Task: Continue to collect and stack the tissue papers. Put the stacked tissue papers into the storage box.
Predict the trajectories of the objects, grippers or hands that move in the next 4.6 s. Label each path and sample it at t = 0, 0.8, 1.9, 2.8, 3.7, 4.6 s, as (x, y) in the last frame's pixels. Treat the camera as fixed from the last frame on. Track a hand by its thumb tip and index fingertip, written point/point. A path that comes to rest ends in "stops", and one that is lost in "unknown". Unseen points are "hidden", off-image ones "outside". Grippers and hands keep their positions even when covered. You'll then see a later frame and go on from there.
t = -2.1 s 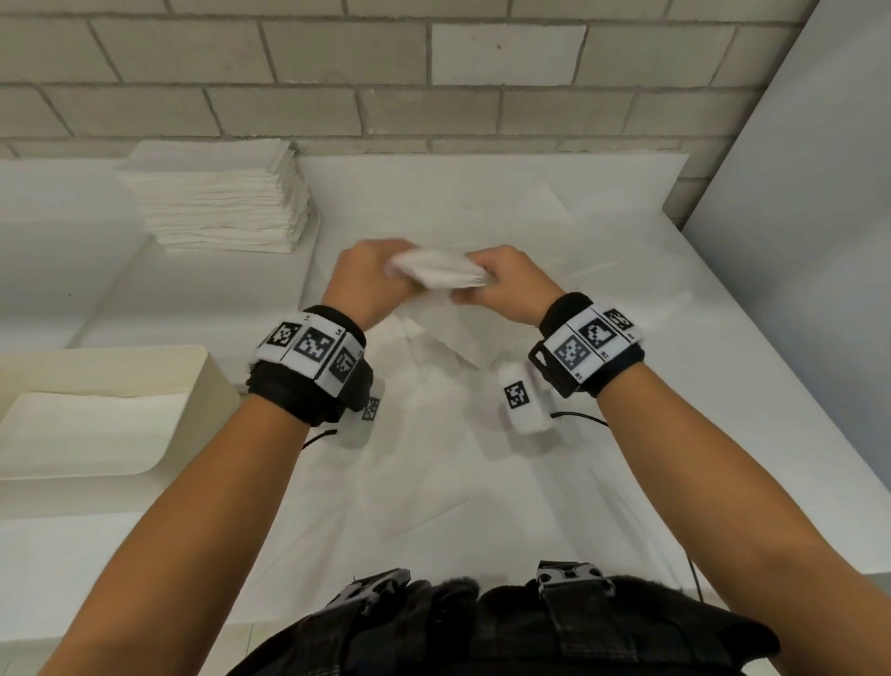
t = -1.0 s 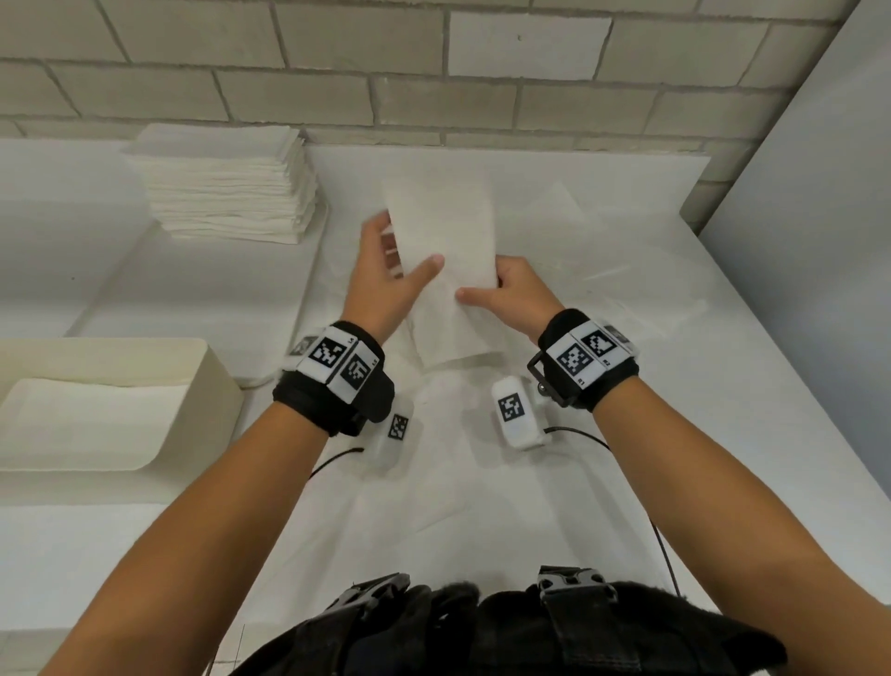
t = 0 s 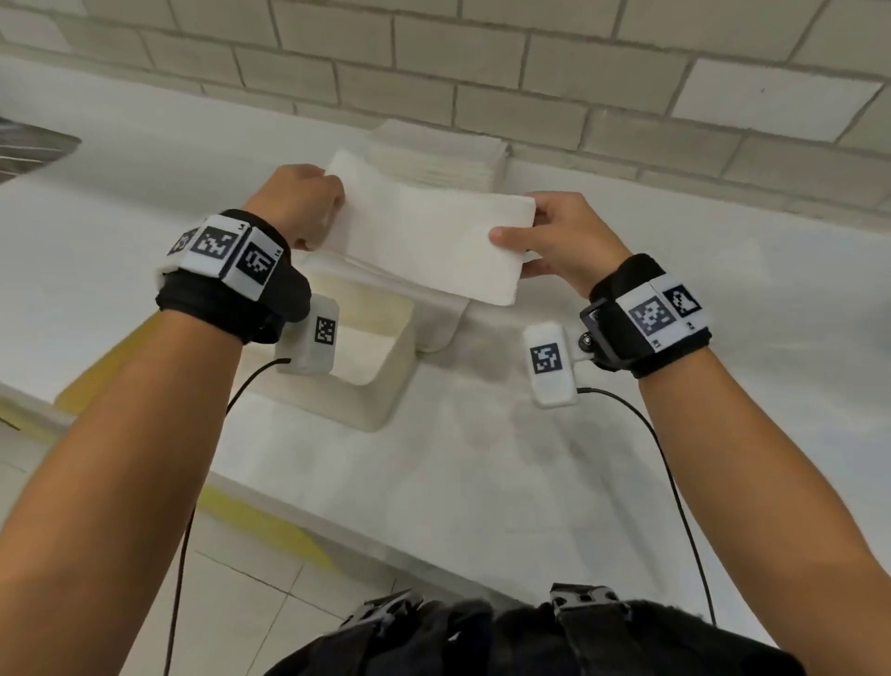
stack of white tissue papers: (425, 234) (292, 322) (322, 335) stops
stack of white tissue papers: hidden hidden hidden (583, 379) (588, 318) (620, 309)
left hand: (331, 210)/(343, 206) (245, 298)/(231, 287) (369, 273)/(370, 264) (538, 347)/(488, 336) (578, 271)/(570, 271) (615, 275)/(616, 275)
right hand: (494, 234)/(489, 213) (344, 326)/(373, 307) (362, 282)/(382, 257) (618, 383)/(623, 375) (596, 295)/(583, 302) (644, 263)/(646, 236)

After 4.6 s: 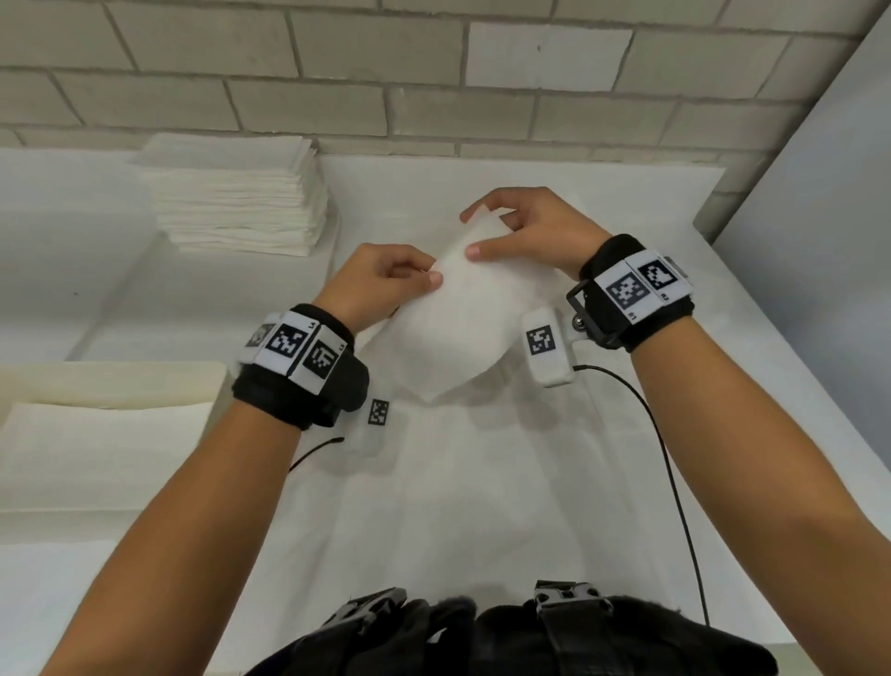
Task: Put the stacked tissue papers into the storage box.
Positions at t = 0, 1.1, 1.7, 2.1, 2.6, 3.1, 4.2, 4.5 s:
stack of white tissue papers: (457, 309) (446, 301) (339, 285) (338, 288) (339, 289) (329, 279) (302, 273) (302, 275)
left hand: (442, 275)/(443, 274) (430, 235)/(451, 243) (307, 238)/(310, 229) (306, 244)/(311, 230) (308, 240)/(314, 229) (294, 227)/(299, 213) (271, 225)/(276, 211) (273, 228)/(278, 214)
right hand: (467, 255)/(463, 224) (458, 231)/(466, 225) (425, 429)/(451, 380) (467, 384)/(469, 354) (465, 357)/(486, 340) (518, 289)/(513, 283) (403, 359)/(357, 361) (412, 359)/(388, 340)

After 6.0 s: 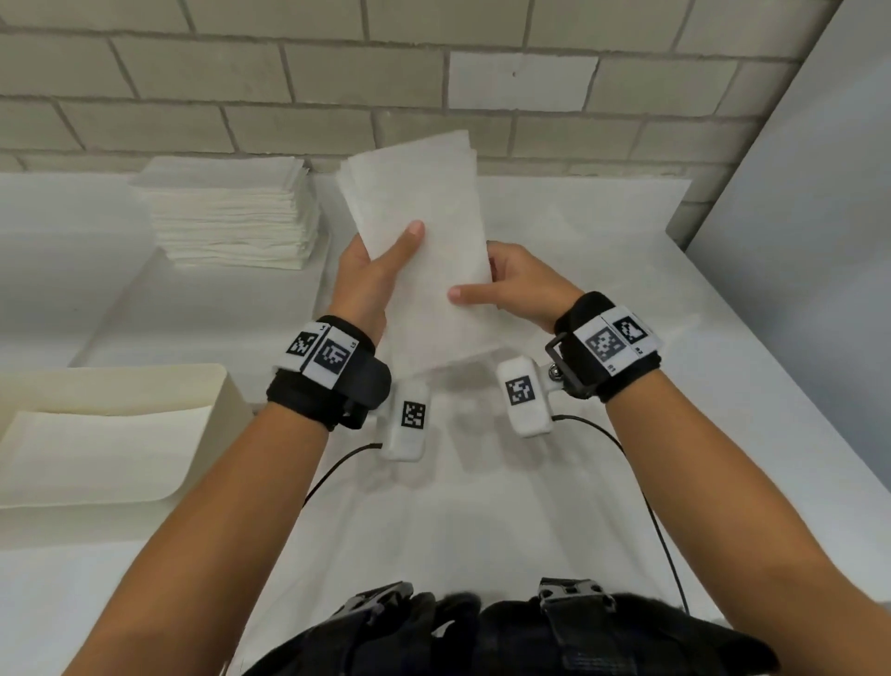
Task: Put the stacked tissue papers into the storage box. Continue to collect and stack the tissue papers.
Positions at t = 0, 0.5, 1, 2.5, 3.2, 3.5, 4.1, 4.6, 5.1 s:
stack of white tissue papers: (426, 251) (476, 302) (477, 308) (487, 342) (478, 358) (478, 362) (417, 347) (140, 384) outside
left hand: (424, 227)/(416, 209) (461, 291)/(446, 263) (449, 306)/(450, 273) (419, 338)/(412, 310) (421, 357)/(409, 327) (431, 348)/(424, 336) (382, 318)/(375, 249) (156, 302)/(155, 298) outside/(4, 376)
right hand: (451, 295)/(447, 263) (475, 310)/(478, 270) (478, 317)/(474, 283) (528, 330)/(533, 314) (521, 350)/(524, 321) (496, 341)/(514, 277) (460, 317)/(465, 310) (291, 318)/(287, 301) (99, 411)/(120, 391)

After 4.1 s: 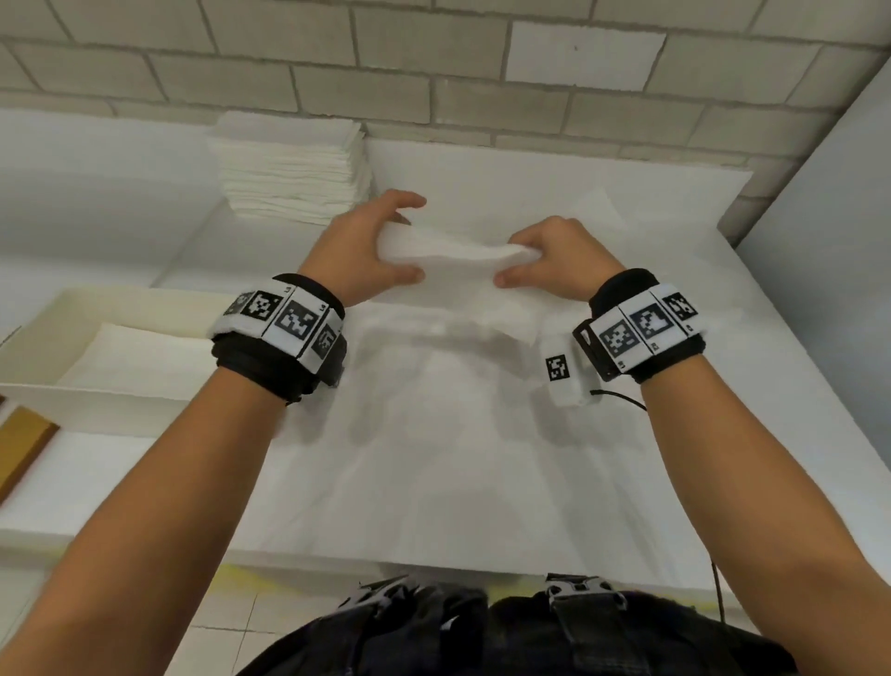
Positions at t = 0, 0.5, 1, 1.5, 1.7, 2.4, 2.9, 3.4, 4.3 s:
stack of white tissue papers: (457, 279) (298, 258) (121, 328) (169, 355) (163, 358) (178, 369) stops
stack of white tissue papers: hidden hidden hidden hidden hidden hidden hidden (465, 364) (509, 333)
left hand: (424, 270)/(424, 206) (233, 229)/(232, 225) (88, 294)/(100, 286) (133, 329)/(140, 319) (125, 342)/(121, 320) (157, 317)/(169, 315) (294, 277)/(325, 270) (447, 332)/(432, 327) (453, 298)/(444, 313)
right hand: (495, 279)/(501, 274) (344, 256)/(341, 242) (175, 323)/(193, 309) (220, 358)/(252, 341) (227, 352)/(211, 328) (159, 321)/(193, 301) (412, 342)/(422, 335) (486, 352)/(498, 317) (522, 320)/(537, 313)

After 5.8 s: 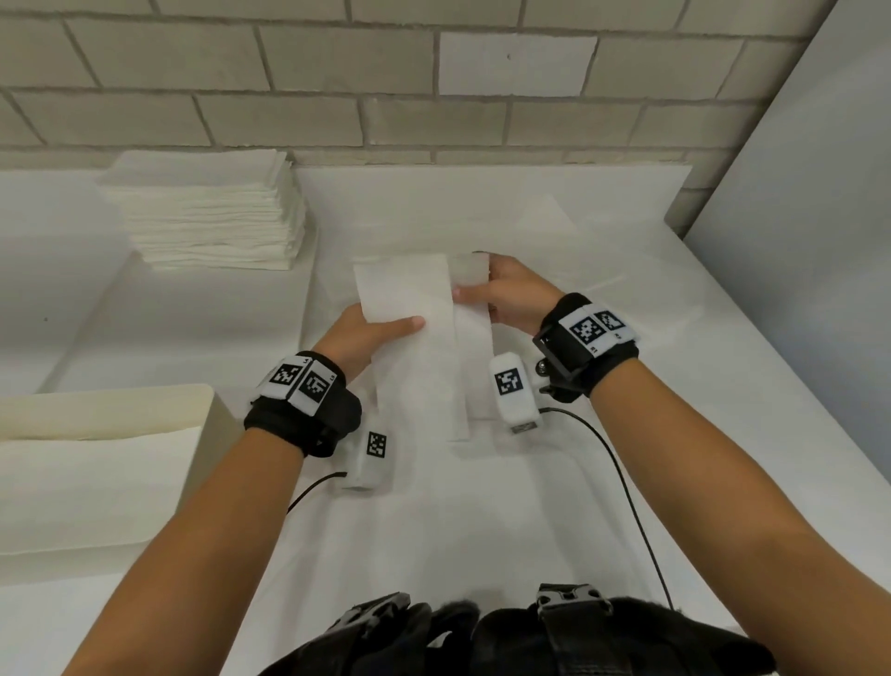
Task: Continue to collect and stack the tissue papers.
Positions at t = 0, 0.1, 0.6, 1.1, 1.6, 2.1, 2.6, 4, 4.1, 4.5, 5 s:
stack of white tissue papers: (422, 346) (422, 343) (362, 309) (365, 319) (354, 309) (346, 306) (321, 314) (428, 338) (422, 295) (454, 278) (471, 285)
left hand: (424, 321)/(417, 301) (434, 325)/(424, 295) (362, 284)/(351, 278) (358, 292)/(350, 290) (344, 281)/(334, 283) (337, 280)/(329, 279) (310, 288)/(301, 289) (345, 211)/(422, 268) (349, 207)/(413, 235) (421, 271)/(419, 281) (426, 281)/(432, 285)
right hand: (445, 295)/(439, 274) (440, 279)/(431, 266) (477, 313)/(487, 310) (480, 298)/(494, 291) (438, 252)/(441, 245) (447, 283)/(450, 280) (424, 273)/(432, 264) (476, 159)/(463, 134) (464, 205)/(453, 190) (495, 262)/(488, 273) (494, 250)/(504, 238)

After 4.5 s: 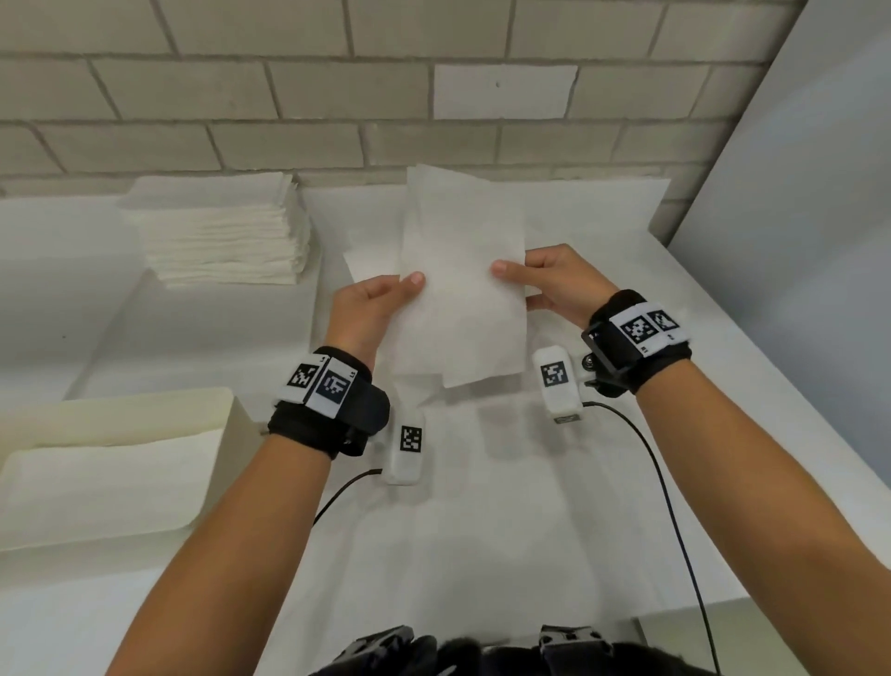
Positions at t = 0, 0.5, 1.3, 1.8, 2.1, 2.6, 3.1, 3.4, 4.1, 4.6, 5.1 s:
stack of white tissue papers: (457, 282) (467, 289) (456, 309) (438, 307) (410, 281) (455, 368) (451, 411) (458, 404) (481, 433) (481, 427) (479, 417)
left hand: (426, 277)/(423, 288) (429, 288)/(435, 291) (431, 289)/(439, 281) (446, 265)/(429, 255) (403, 262)/(367, 232) (407, 381)/(400, 362) (401, 421)/(395, 403) (407, 400)/(398, 384) (438, 436)/(427, 416) (450, 456)/(432, 425) (434, 421)/(419, 406)
right hand: (492, 268)/(486, 278) (492, 256)/(500, 246) (471, 294)/(504, 286) (440, 273)/(442, 266) (456, 326)/(439, 298) (512, 360)/(512, 349) (513, 402)/(508, 378) (523, 405)/(525, 392) (519, 434)/(516, 409) (521, 432)/(519, 405) (531, 410)/(538, 320)

